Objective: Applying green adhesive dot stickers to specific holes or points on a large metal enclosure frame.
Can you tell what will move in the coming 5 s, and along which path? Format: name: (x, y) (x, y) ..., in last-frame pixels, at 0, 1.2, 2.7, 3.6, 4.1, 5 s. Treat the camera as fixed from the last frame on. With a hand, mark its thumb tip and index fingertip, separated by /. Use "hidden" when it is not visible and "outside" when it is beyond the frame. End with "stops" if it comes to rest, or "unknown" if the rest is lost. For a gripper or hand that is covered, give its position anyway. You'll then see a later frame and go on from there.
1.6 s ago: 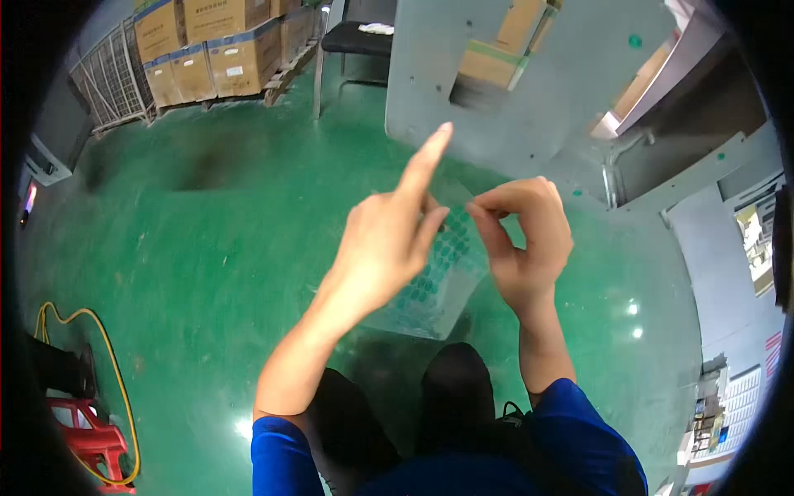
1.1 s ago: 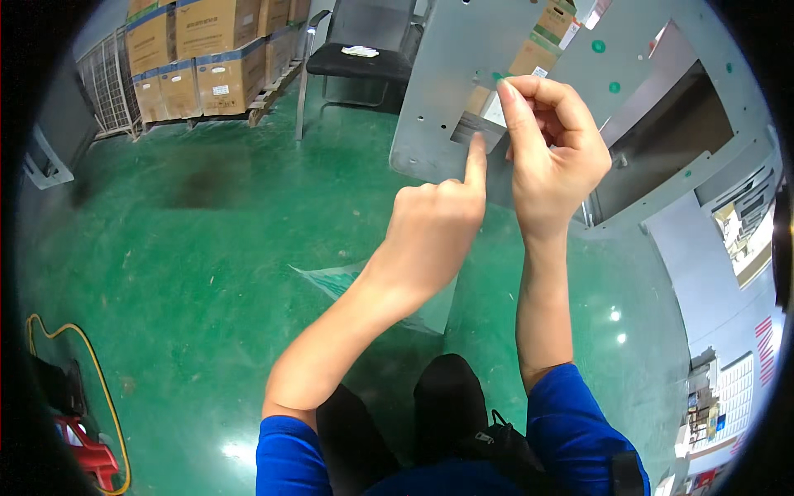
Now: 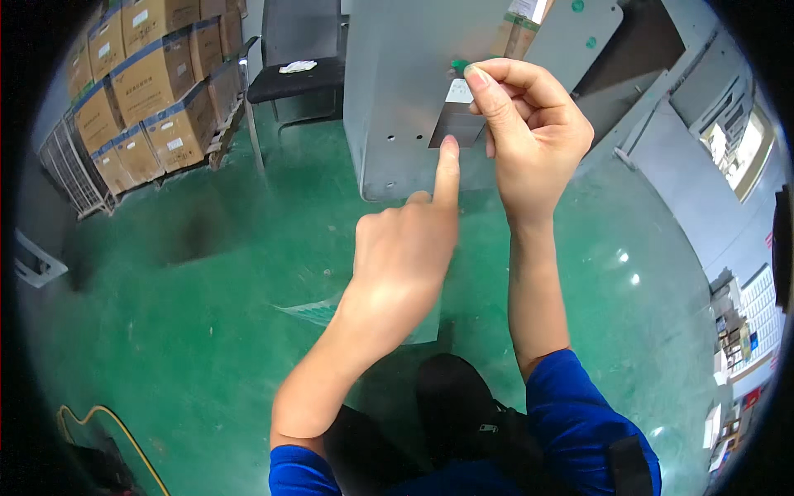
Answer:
clear sheet of green dot stickers: (391, 316) (489, 255) (551, 262) (542, 278) (348, 398) (479, 494)
green dot sticker: (459, 67) (521, 59) (596, 52) hidden hidden hidden
left hand: (422, 231)/(435, 149) (469, 204)/(483, 145) (544, 188)/(555, 138) (577, 193)/(601, 131) (353, 426)/(362, 401) outside
right hand: (473, 76)/(476, 68) (532, 71)/(533, 67) (602, 59)/(610, 62) (650, 119)/(651, 115) (461, 431)/(442, 417) (538, 362)/(524, 366)

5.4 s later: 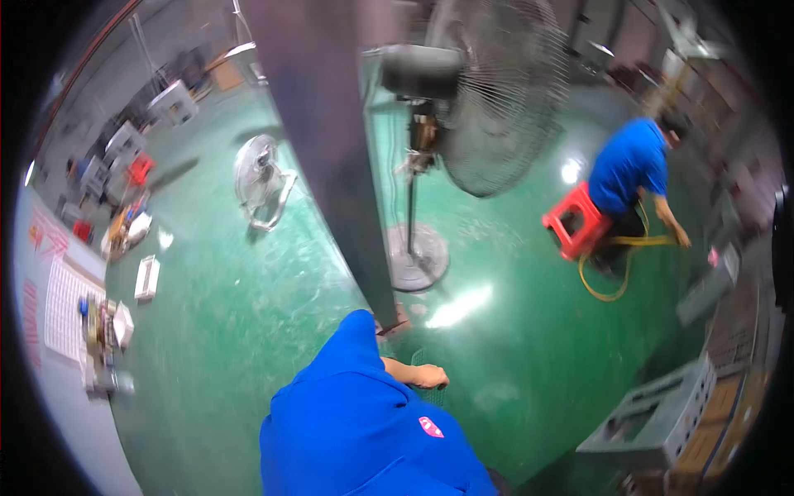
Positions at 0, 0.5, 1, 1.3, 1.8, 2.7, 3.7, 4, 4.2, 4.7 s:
clear sheet of green dot stickers: (431, 387) (293, 317) (198, 272) (180, 277) (172, 300) (142, 165) (181, 147) stops
gray metal enclosure frame: hidden (181, 102) (181, 102) (181, 102) (181, 102) (181, 102) (140, 130) stops
left hand: (433, 387)/(440, 387) (285, 330)/(291, 326) (188, 258)/(192, 253) (166, 278)/(169, 276) (163, 301)/(165, 302) (135, 168)/(136, 165) (140, 117)/(140, 115) (145, 118)/(143, 116) (142, 122)/(141, 118) (130, 134)/(128, 131)
right hand: (467, 452)/(467, 449) (415, 360)/(420, 359) (311, 273)/(316, 276) (270, 203)/(275, 204) (175, 220)/(177, 221) (144, 167)/(145, 169) (184, 141)/(186, 143) stops

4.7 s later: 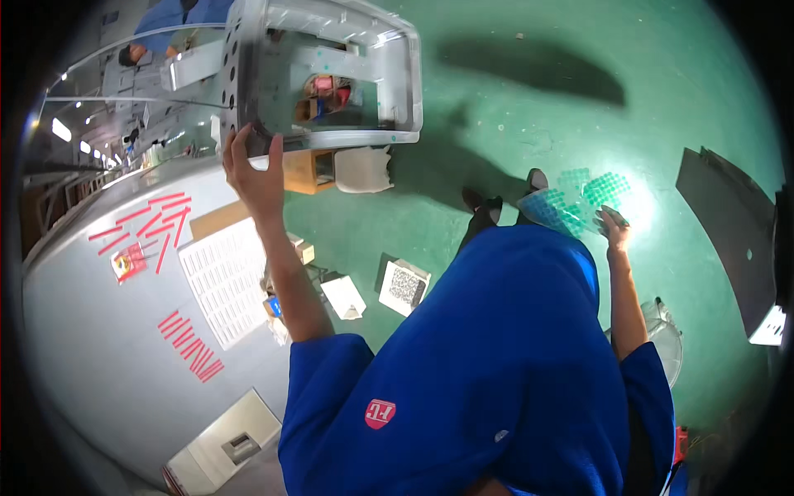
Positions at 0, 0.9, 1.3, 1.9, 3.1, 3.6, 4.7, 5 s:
clear sheet of green dot stickers: (573, 202) (596, 209) (615, 223) (582, 207) (468, 125) (474, 138) (443, 111) (445, 111)
gray metal enclosure frame: (323, 74) (363, 44) (365, 41) (352, 32) (485, 53) stops
gray metal enclosure frame: (196, 64) (196, 64) (196, 64) (196, 64) (223, 72) (216, 90) (264, 52) (275, 47)
left hand: (278, 137)/(250, 126) (283, 86)/(262, 81) (284, 80)/(264, 74) (332, 97)/(289, 73) (196, 65)/(181, 65) (184, 115)/(166, 106) (197, 84)/(185, 72) (206, 77)/(194, 64)
right hand: (603, 213)/(603, 206) (609, 225)/(608, 218) (614, 237)/(614, 231) (599, 222)/(601, 220) (481, 148)/(488, 146) (475, 160)/(486, 159) (445, 126)/(451, 125) (450, 125)/(455, 123)

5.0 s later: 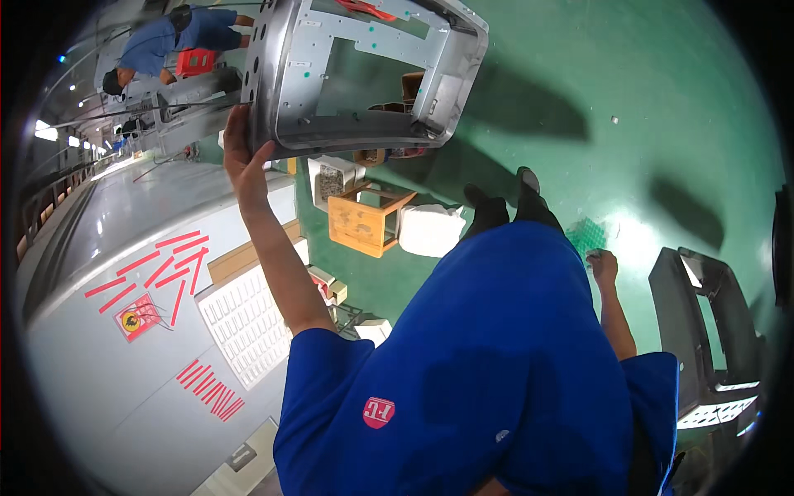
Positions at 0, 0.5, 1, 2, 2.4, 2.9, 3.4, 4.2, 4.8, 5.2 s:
clear sheet of green dot stickers: (584, 237) (595, 224) (578, 225) (550, 255) (549, 273) (541, 269) (499, 217) (455, 173) (369, 156) (356, 162)
gray metal enclosure frame: (705, 337) (705, 337) (705, 337) (705, 337) (705, 337) (705, 337) (572, 64) (365, 193) stops
gray metal enclosure frame: (366, 74) (366, 82) (383, 90) (445, 55) (431, 27) (439, 10) (183, 127) stops
left hand: (272, 145)/(239, 108) (297, 171)/(260, 136) (271, 172)/(277, 135) (353, 152)/(353, 105) (360, 98)/(368, 42) (385, 76)/outside (485, 184)/(539, 143) (315, 180)/(319, 170) (310, 194)/(314, 188) (344, 205)/(333, 205)
right hand: (589, 258)/(591, 254) (599, 242)/(600, 236) (579, 246)/(581, 241) (547, 272)/(548, 265) (544, 293)/(546, 289) (537, 291)/(537, 288) (500, 224)/(509, 222) (455, 192)/(461, 186) (375, 167)/(371, 161) (361, 183)/(359, 176)

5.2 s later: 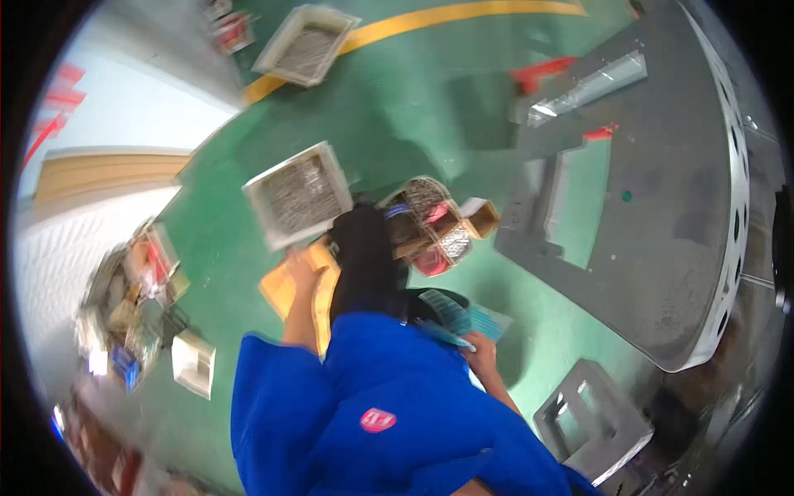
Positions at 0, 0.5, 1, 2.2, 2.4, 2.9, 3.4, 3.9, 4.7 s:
clear sheet of green dot stickers: (462, 317) (425, 270) (405, 276) (433, 286) (430, 284) (429, 168) (441, 169) (453, 123) (471, 204)
gray metal enclosure frame: (627, 198) (627, 198) (627, 198) (597, 299) (564, 271) (563, 112) (575, 105) (576, 98) (593, 125)
small black shoulder bag: hidden hidden hidden hidden hidden hidden hidden (409, 413) (413, 387)
wooden stool: (301, 291) (280, 270) (271, 265) hidden hidden hidden hidden hidden hidden
left hand: (322, 266)/(302, 247) (309, 242)/(303, 247) (308, 230)/(307, 232) (505, 315)/(531, 266) (491, 297)/(513, 227) (492, 157)/(514, 143) (528, 153)/(529, 153) (567, 120)/(563, 129) (566, 200)/(557, 204)
right hand: (458, 349)/(459, 340) (421, 277)/(430, 274) (403, 287)/(410, 278) (524, 327)/(548, 328) (482, 320)/(510, 317) (397, 471)/(385, 463) (393, 464)/(397, 460) (423, 482)/(416, 464) (404, 395)/(396, 391)

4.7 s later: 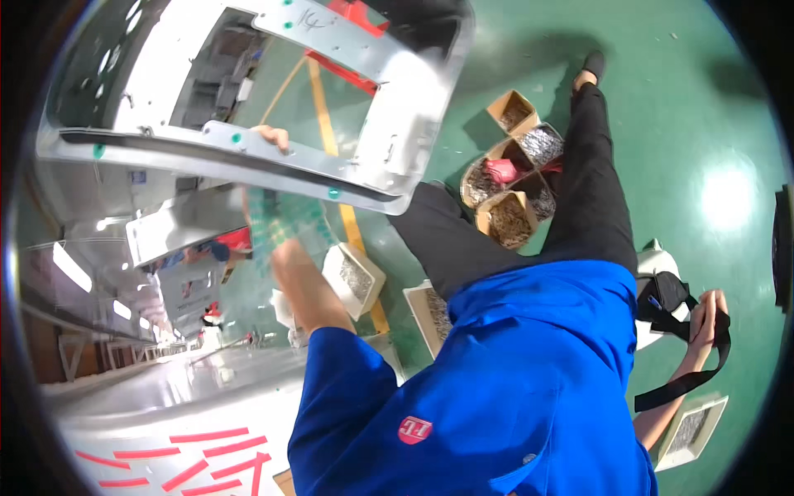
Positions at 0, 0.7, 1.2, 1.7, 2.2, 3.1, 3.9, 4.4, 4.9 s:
clear sheet of green dot stickers: (288, 223) (293, 186) (290, 175) (275, 169) (228, 176) (409, 157) (346, 187) (360, 203) (372, 176)
gray metal enclosure frame: (261, 93) (260, 62) (260, 39) (270, 28) (317, 54) outside hidden (310, 435) (310, 435)
gray metal enclosure frame: (186, 226) (186, 226) (186, 226) (186, 226) (186, 226) (186, 226) (248, 145) (263, 145) (248, 146)
small black shoulder bag: (664, 301) (659, 285) (657, 291) hidden hidden hidden hidden hidden hidden
left hand: (234, 151)/(268, 132) (258, 113)/(293, 101) (267, 97)/(299, 91) (261, 82)/(297, 82) (235, 80)/(283, 65) (368, 65)/(385, 53) (297, 164)/(266, 186) (309, 168)/(294, 162) (321, 154)/(302, 148)
right hand: (714, 292)/(704, 303) (649, 301)/(650, 306) (688, 159)/(692, 148) outside (568, 14)/outside (671, 30)/(661, 13) unknown

